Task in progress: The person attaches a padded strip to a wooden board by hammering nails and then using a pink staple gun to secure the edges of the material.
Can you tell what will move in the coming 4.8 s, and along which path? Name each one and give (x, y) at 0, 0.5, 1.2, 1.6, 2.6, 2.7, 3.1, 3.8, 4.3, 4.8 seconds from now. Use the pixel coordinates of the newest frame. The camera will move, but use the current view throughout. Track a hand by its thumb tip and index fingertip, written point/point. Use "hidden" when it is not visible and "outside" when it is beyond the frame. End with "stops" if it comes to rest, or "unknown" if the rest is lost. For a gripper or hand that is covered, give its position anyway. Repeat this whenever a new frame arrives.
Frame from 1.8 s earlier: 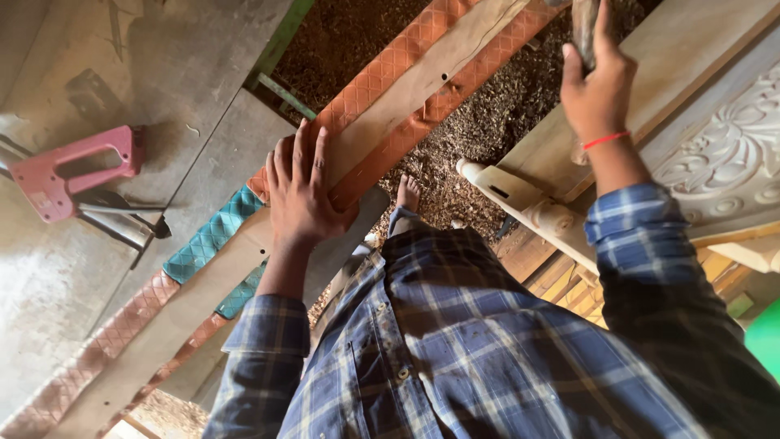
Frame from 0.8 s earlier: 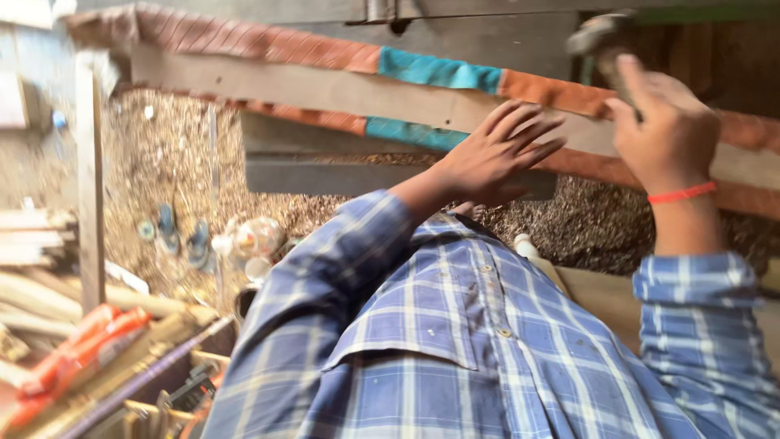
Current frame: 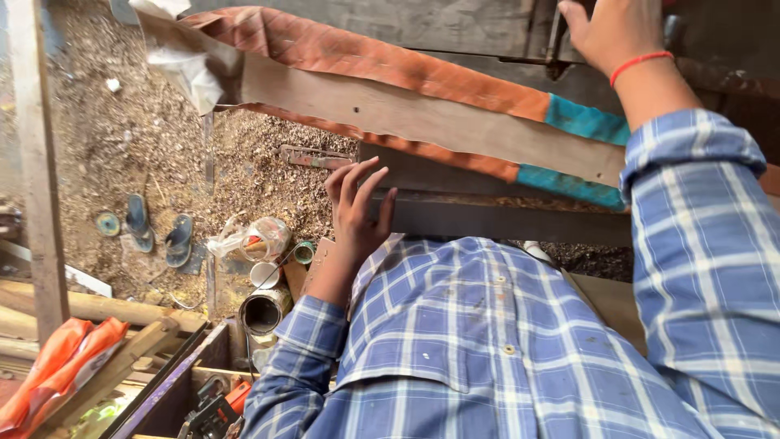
pink staple gun: hidden hidden (414, 68) (392, 64) (424, 67) (432, 71) (449, 55) (460, 152) (462, 168) (324, 116)
ball-peen hammer: (692, 100) (615, 66) stops
wooden board with orange and teal padding: (615, 161) (615, 161) (615, 161) (638, 168) (647, 168) (646, 178) (647, 179) (629, 170) (653, 155) (649, 183)
left hand: (390, 192)/(384, 170) (360, 140)/(350, 113) (376, 114)/(377, 94) (375, 124)/(375, 103) (361, 110)/(355, 88) (360, 112)/(354, 89) (356, 114)/(346, 90) (298, 89)/(272, 97) (279, 91)/(272, 102) (277, 89)/(272, 89)

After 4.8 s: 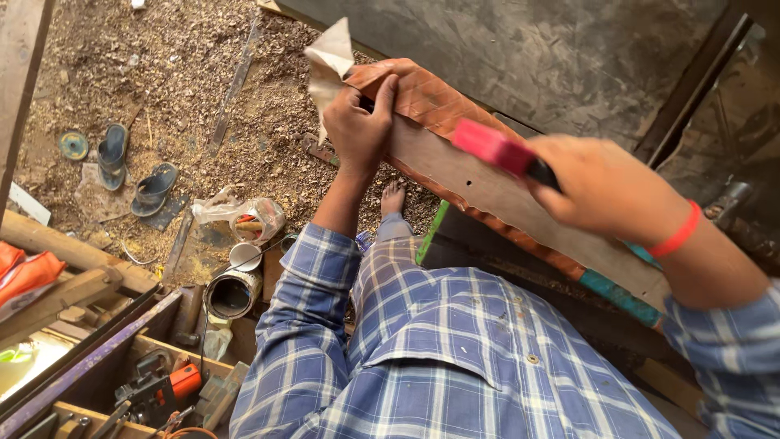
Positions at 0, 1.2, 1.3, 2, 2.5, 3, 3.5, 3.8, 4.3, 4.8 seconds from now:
pink staple gun: (502, 151) (446, 69) (445, 69) (453, 74) (463, 70) (450, 105) (448, 115) (441, 115) (431, 101) (480, 165)
wooden board with orange and teal padding: (658, 293) (593, 298) (589, 294) (600, 291) (604, 297) (600, 307) (605, 321) (598, 318) (611, 304) (612, 308)
left hand: (393, 77)/(381, 73) (387, 82)/(381, 92) (387, 81)/(381, 92) (384, 84)/(382, 94) (372, 91)/(372, 99) (376, 86)/(377, 95) (373, 87)/(377, 95) (370, 89)/(372, 96) (371, 85)/(372, 93) (365, 138)/(364, 121)
right hand: (532, 188)/(522, 160) (481, 55)/(479, 37) (481, 54)/(478, 38) (481, 59)/(471, 45) (495, 71)/(502, 52) (451, 124)/(484, 115) (441, 149)/(466, 127) (436, 151)/(469, 132) (428, 136)/(459, 124) (480, 189)/(492, 183)

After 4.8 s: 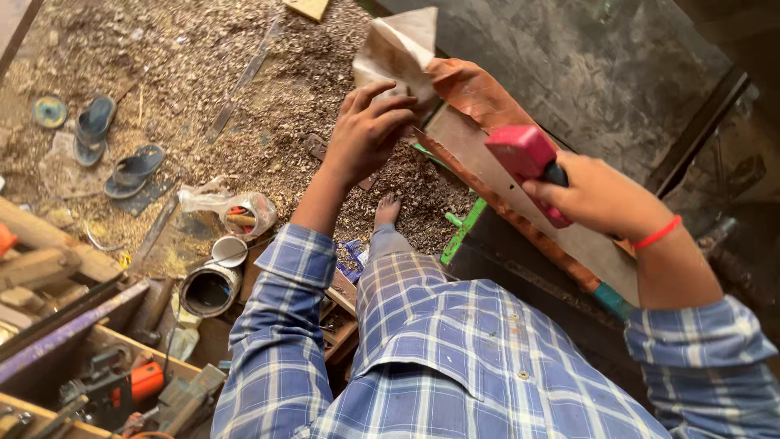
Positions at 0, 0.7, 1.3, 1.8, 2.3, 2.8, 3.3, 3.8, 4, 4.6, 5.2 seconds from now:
pink staple gun: (529, 165) (576, 278) (565, 316) (594, 309) (605, 261) (606, 264) (594, 261) (598, 256) (596, 283) (623, 363) (618, 334)
wooden board with orange and teal padding: (658, 311) (721, 335) (725, 324) (686, 295) (683, 286) stops
left hand: (412, 129)/(414, 112) (418, 80)/(402, 68) (572, 221)/(609, 168) (590, 231)/(639, 198) (584, 235)/(614, 211) (580, 232)/(610, 212) (582, 224)/(614, 206) (585, 223)/(611, 213) (591, 224)/(617, 215) (583, 230)/(592, 220) (581, 269)/(624, 243)
right hand: (530, 189)/(537, 184) (572, 306)/(580, 284) (567, 345)/(572, 334) (589, 321)/(581, 328) (605, 259)/(586, 273) (605, 259)/(585, 269) (580, 250)/(576, 269) (583, 250)/(580, 267) (592, 288)/(571, 288) (619, 367)/(604, 358) (614, 341)/(597, 347)

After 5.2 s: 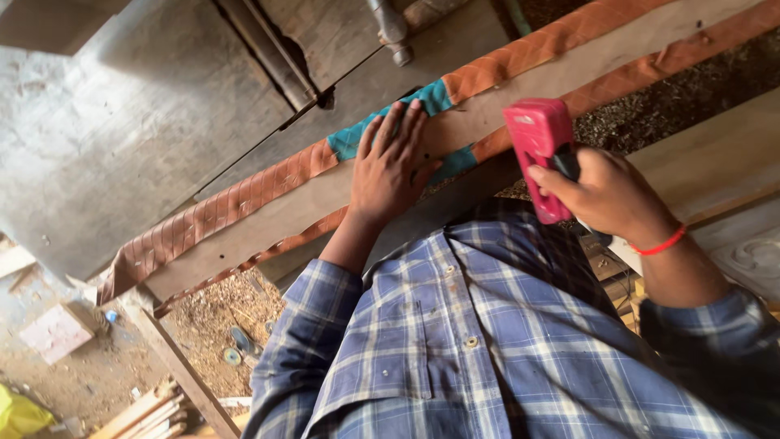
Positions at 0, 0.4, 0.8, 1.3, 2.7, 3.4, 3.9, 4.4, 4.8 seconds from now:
pink staple gun: (544, 154) (489, 129) (486, 126) (480, 122) (542, 157) (637, 127) (604, 120) (714, 103) outside
left hand: (438, 164)/(421, 110) (433, 161)/(410, 105) (432, 160)/(413, 109) (430, 163)/(423, 105) (424, 160)/(407, 98) (465, 152)/(456, 91) (515, 133)/(516, 74) (583, 94)/(592, 15) (634, 74)/(640, 11)
right hand: (536, 173)/(551, 181) (481, 141)/(500, 153) (477, 138)/(499, 148) (471, 133)/(492, 139) (540, 177)/(542, 177) (622, 140)/(620, 143) (599, 136)/(616, 141) (709, 111)/(714, 118) outside

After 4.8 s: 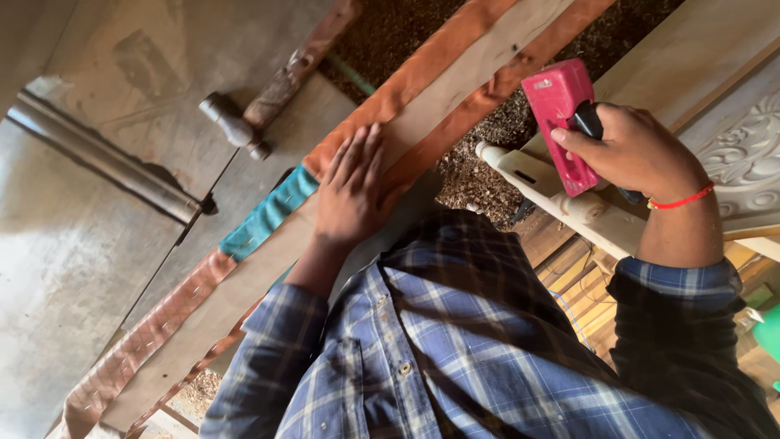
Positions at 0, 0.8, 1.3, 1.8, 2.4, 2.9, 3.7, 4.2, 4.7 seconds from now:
pink staple gun: (564, 122) (645, 71) (704, 63) (666, 73) (656, 47) outside outside outside (581, 39)
wooden board with orange and teal padding: (319, 210) (319, 210) (319, 210) (319, 210) (335, 232) (334, 209) (305, 220) (303, 229) (298, 231)
left hand: (405, 184)/(380, 138) outside outside outside (558, 7)/outside outside outside outside outside
right hand: (559, 134)/(571, 132) (642, 89)/(650, 95) (696, 83)/(693, 94) (672, 89)/(660, 94) (664, 79)/(676, 85) (611, 17)/(631, 17) (579, 10)/(596, 15) (551, 9)/(590, 21) (595, 61)/(606, 57)

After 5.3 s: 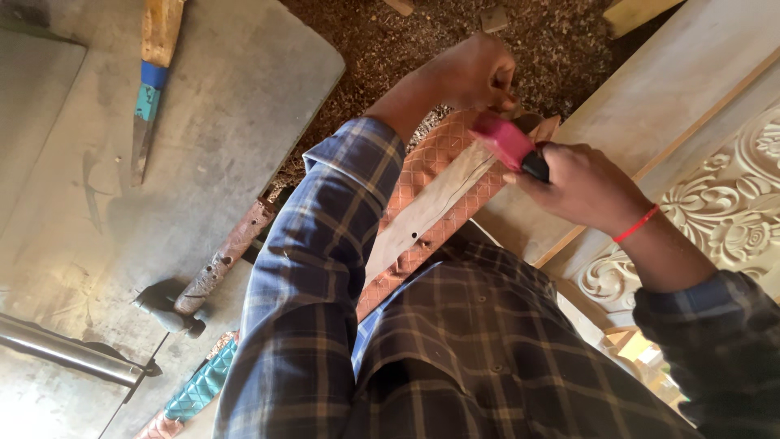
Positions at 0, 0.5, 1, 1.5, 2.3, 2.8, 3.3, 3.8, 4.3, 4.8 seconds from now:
pink staple gun: (508, 144) (503, 208) (507, 208) (511, 206) (518, 198) (516, 192) (502, 134) (590, 149) (575, 181) (498, 164)
wooden board with orange and teal padding: (280, 348) (322, 347) (326, 350) (336, 364) (312, 358) (296, 354) (278, 350) (278, 348) (283, 355) (275, 343)
left hand: (514, 106)/(494, 91) (495, 117)/(490, 84) (532, 60)/(549, 38) (483, 78)/(532, 58) (497, 96)/(503, 64) (505, 94)/(497, 82) (505, 94)/(493, 76) (504, 98)/(494, 87) (480, 108)/(485, 86) (469, 100)/(470, 67)
right hand: (515, 183)/(543, 174) (516, 238)/(527, 219) (520, 239)/(531, 219) (523, 238)/(535, 216) (527, 231)/(544, 209) (521, 225)/(541, 212) (507, 172)/(535, 166) (583, 181)/(613, 189) (570, 207)/(599, 220) (506, 195)/(530, 192)

